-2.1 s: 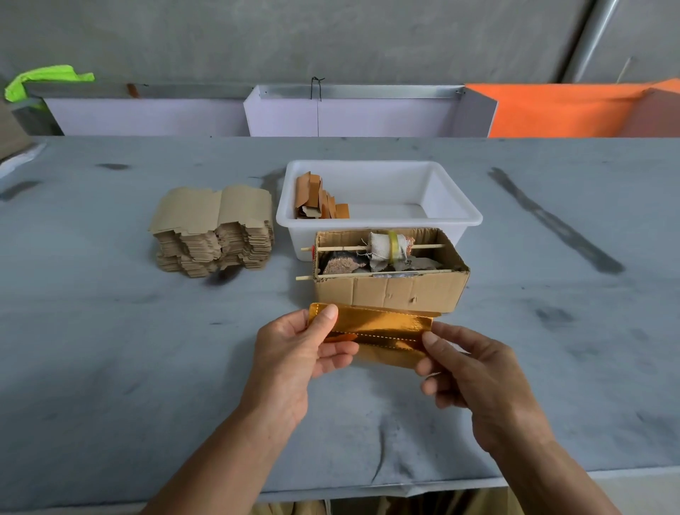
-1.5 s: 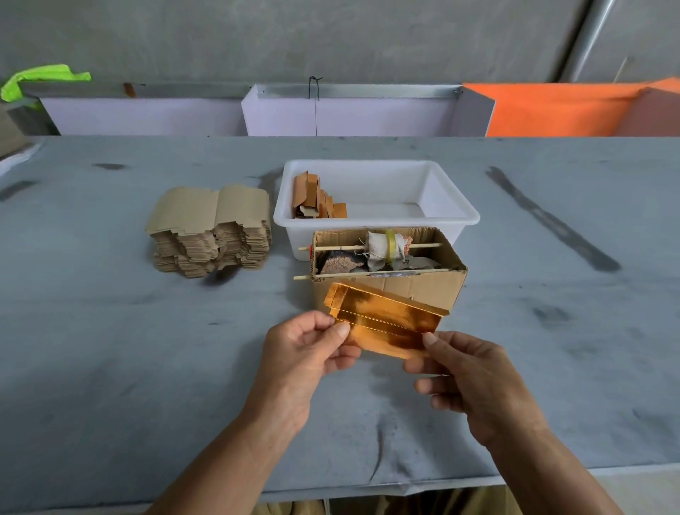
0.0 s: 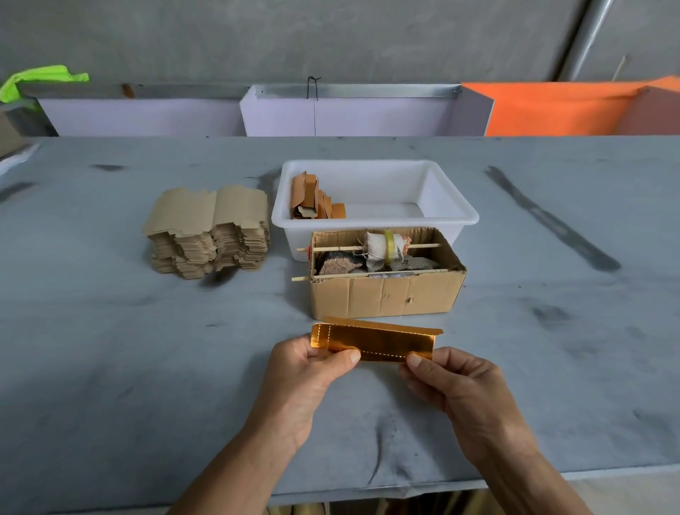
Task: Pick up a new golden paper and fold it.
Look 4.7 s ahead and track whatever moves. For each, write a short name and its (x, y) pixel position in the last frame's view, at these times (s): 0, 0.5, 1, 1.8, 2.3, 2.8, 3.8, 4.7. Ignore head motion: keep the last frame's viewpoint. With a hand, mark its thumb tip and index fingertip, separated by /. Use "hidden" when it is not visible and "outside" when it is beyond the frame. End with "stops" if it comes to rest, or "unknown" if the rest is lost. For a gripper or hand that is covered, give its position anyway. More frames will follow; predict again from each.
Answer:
golden paper box blank: (376, 341) (374, 344) (378, 341) (370, 345) (372, 338) (373, 360) (371, 365) (385, 349)
left hand: (358, 353)/(356, 348) (357, 355)/(350, 340) (363, 353)/(330, 304) (344, 347)/(340, 332) (341, 355)/(337, 328) (339, 362)/(343, 357) (368, 378)/(363, 363) (367, 378)/(358, 349)
right hand: (409, 365)/(407, 371) (404, 366)/(415, 350) (395, 365)/(408, 327) (403, 366)/(398, 350) (408, 363)/(400, 358) (410, 367)/(412, 327) (398, 375)/(391, 358) (399, 358)/(404, 357)

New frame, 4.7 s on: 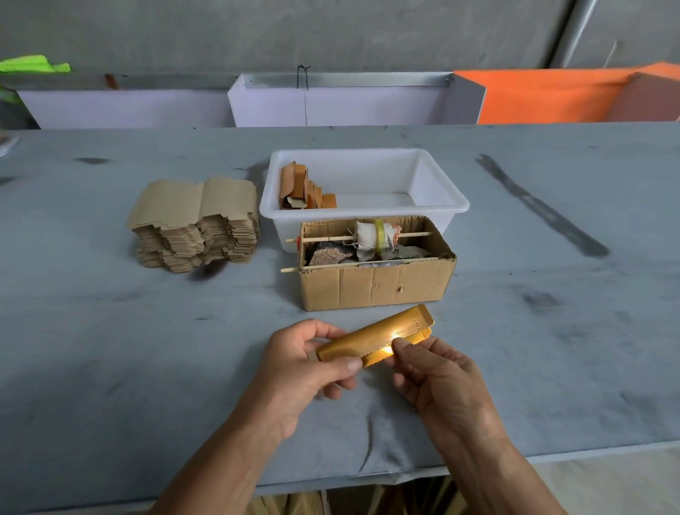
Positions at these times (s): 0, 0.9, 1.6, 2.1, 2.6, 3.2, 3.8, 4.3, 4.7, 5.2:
golden paper box blank: (375, 338) (366, 322) (352, 293) (354, 295) (361, 294) (366, 292) stops
left hand: (358, 367)/(348, 338) (359, 330)/(353, 329) (348, 299)/(337, 298) (351, 298)/(343, 297) (357, 297)/(352, 296) (364, 294)/(357, 287) (363, 292)/(355, 286) (362, 290)/(352, 287) stops
right hand: (390, 347)/(394, 345) (384, 339)/(384, 337) (401, 232)/(401, 238) (379, 253)/(396, 253) (381, 251)/(390, 244) (411, 259)/(407, 250) (410, 259)/(407, 250) (390, 264)/(395, 259) (377, 269)/(390, 266) (388, 280)/(392, 275)

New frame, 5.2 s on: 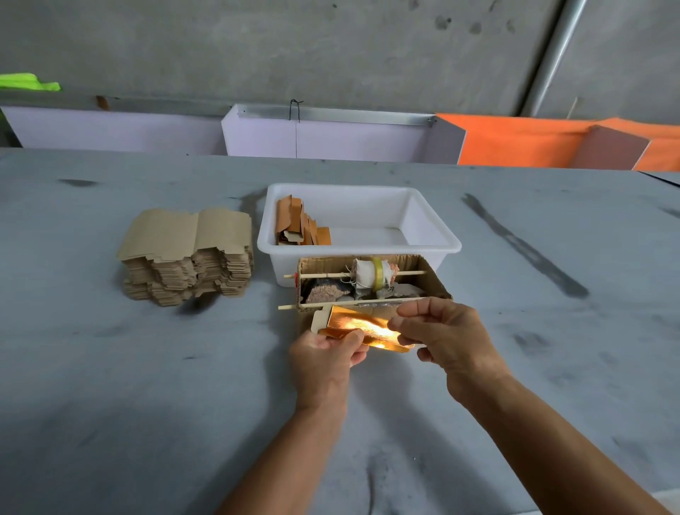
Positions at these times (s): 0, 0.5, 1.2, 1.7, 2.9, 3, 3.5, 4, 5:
right hand: (389, 321)/(394, 317) (387, 283)/(406, 288) (381, 305)/(394, 297) (392, 300)/(402, 289) (394, 292)/(407, 292) (385, 295)/(401, 295) (387, 302)/(395, 296) (381, 295)/(399, 287) (377, 293)/(390, 287)

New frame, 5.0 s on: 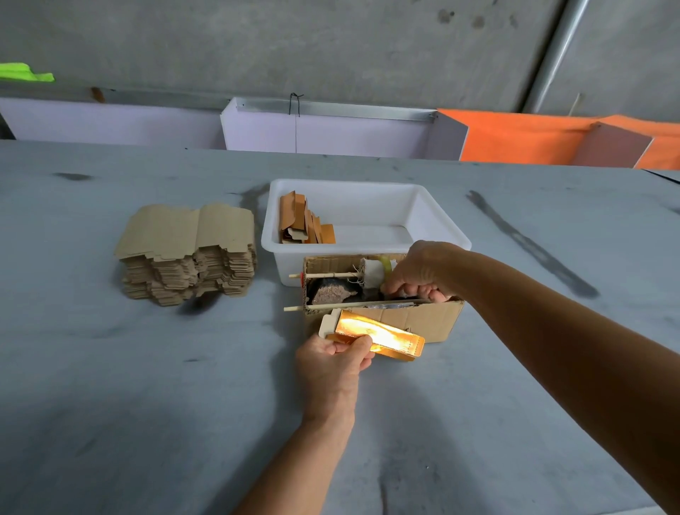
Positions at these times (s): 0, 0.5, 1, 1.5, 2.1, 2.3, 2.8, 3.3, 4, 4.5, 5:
right hand: (385, 294)/(399, 288) (379, 299)/(394, 291) (415, 288)/(429, 283) (389, 292)/(395, 289) (389, 302)/(395, 295) (394, 308)/(397, 294) (392, 295)/(398, 286) (399, 296)/(400, 290) (402, 308)/(408, 301) (393, 319)/(398, 319) (394, 319)/(399, 323)

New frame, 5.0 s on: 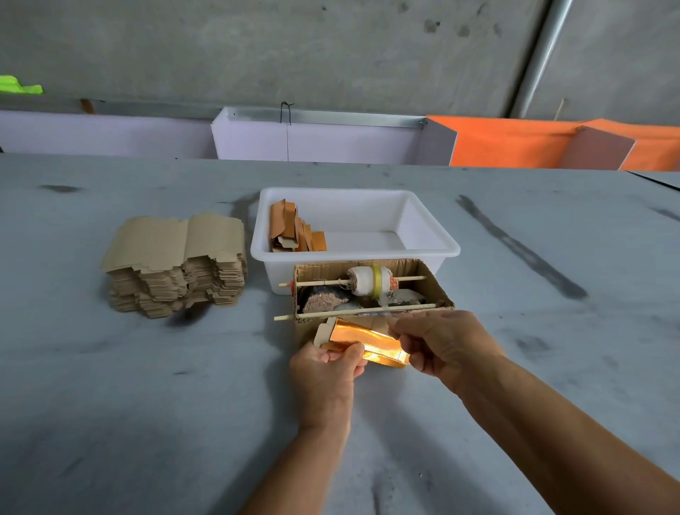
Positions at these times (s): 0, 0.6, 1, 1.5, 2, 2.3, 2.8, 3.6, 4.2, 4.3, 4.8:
golden paper box blank: (363, 342) (364, 342) (366, 348) (356, 367) (349, 375) (347, 375) (347, 375) (347, 374) (341, 381) (339, 379) (346, 371)
left hand: (359, 344)/(356, 343) (361, 344)/(354, 343) (363, 353)/(356, 350) (352, 373)/(349, 369) (349, 381)/(340, 374) (345, 382)/(343, 376) (341, 381)/(337, 376) (348, 379)/(351, 375) (344, 377)/(334, 375) (341, 376)/(332, 372) (341, 364)/(324, 359)
right hand: (384, 326)/(389, 330) (398, 336)/(394, 342) (392, 374)/(394, 379) (360, 385)/(360, 394) (348, 392)/(345, 398) (347, 389)/(347, 398) (348, 389)/(350, 401) (351, 389)/(358, 400) (344, 399)/(361, 401) (346, 403)/(365, 397) (351, 399)/(373, 392)

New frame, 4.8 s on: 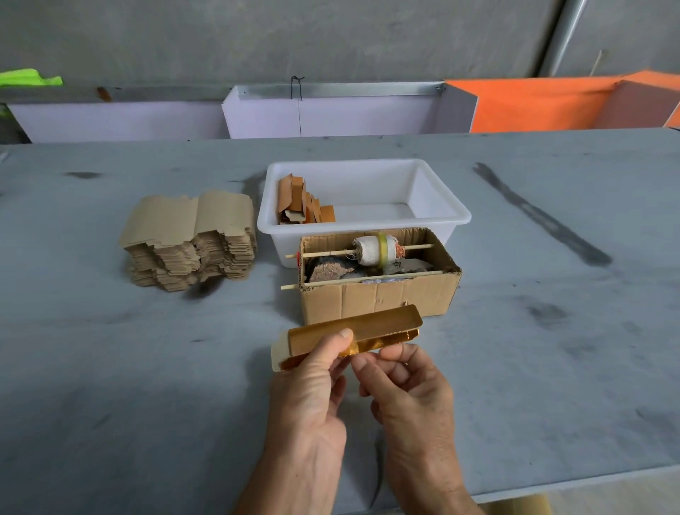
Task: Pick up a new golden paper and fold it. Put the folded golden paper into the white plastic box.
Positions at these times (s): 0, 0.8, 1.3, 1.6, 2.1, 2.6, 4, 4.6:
golden paper box blank: (348, 336) (360, 335) (370, 329) (366, 323) (372, 314) (365, 296) (309, 180) (296, 172)
left hand: (345, 330)/(329, 325) (359, 338)/(352, 335) (368, 338)/(364, 334) (363, 331)/(354, 326) (332, 316)/(326, 316) (307, 289)/(311, 295) (297, 191)/(295, 187) (254, 192)/(260, 177)
right hand: (353, 361)/(374, 354) (360, 348)/(367, 353) (367, 345)/(371, 348) (381, 330)/(390, 335) (393, 319)/(393, 322) (403, 303)/(395, 306) (334, 201)/(335, 196) (311, 184)/(309, 180)

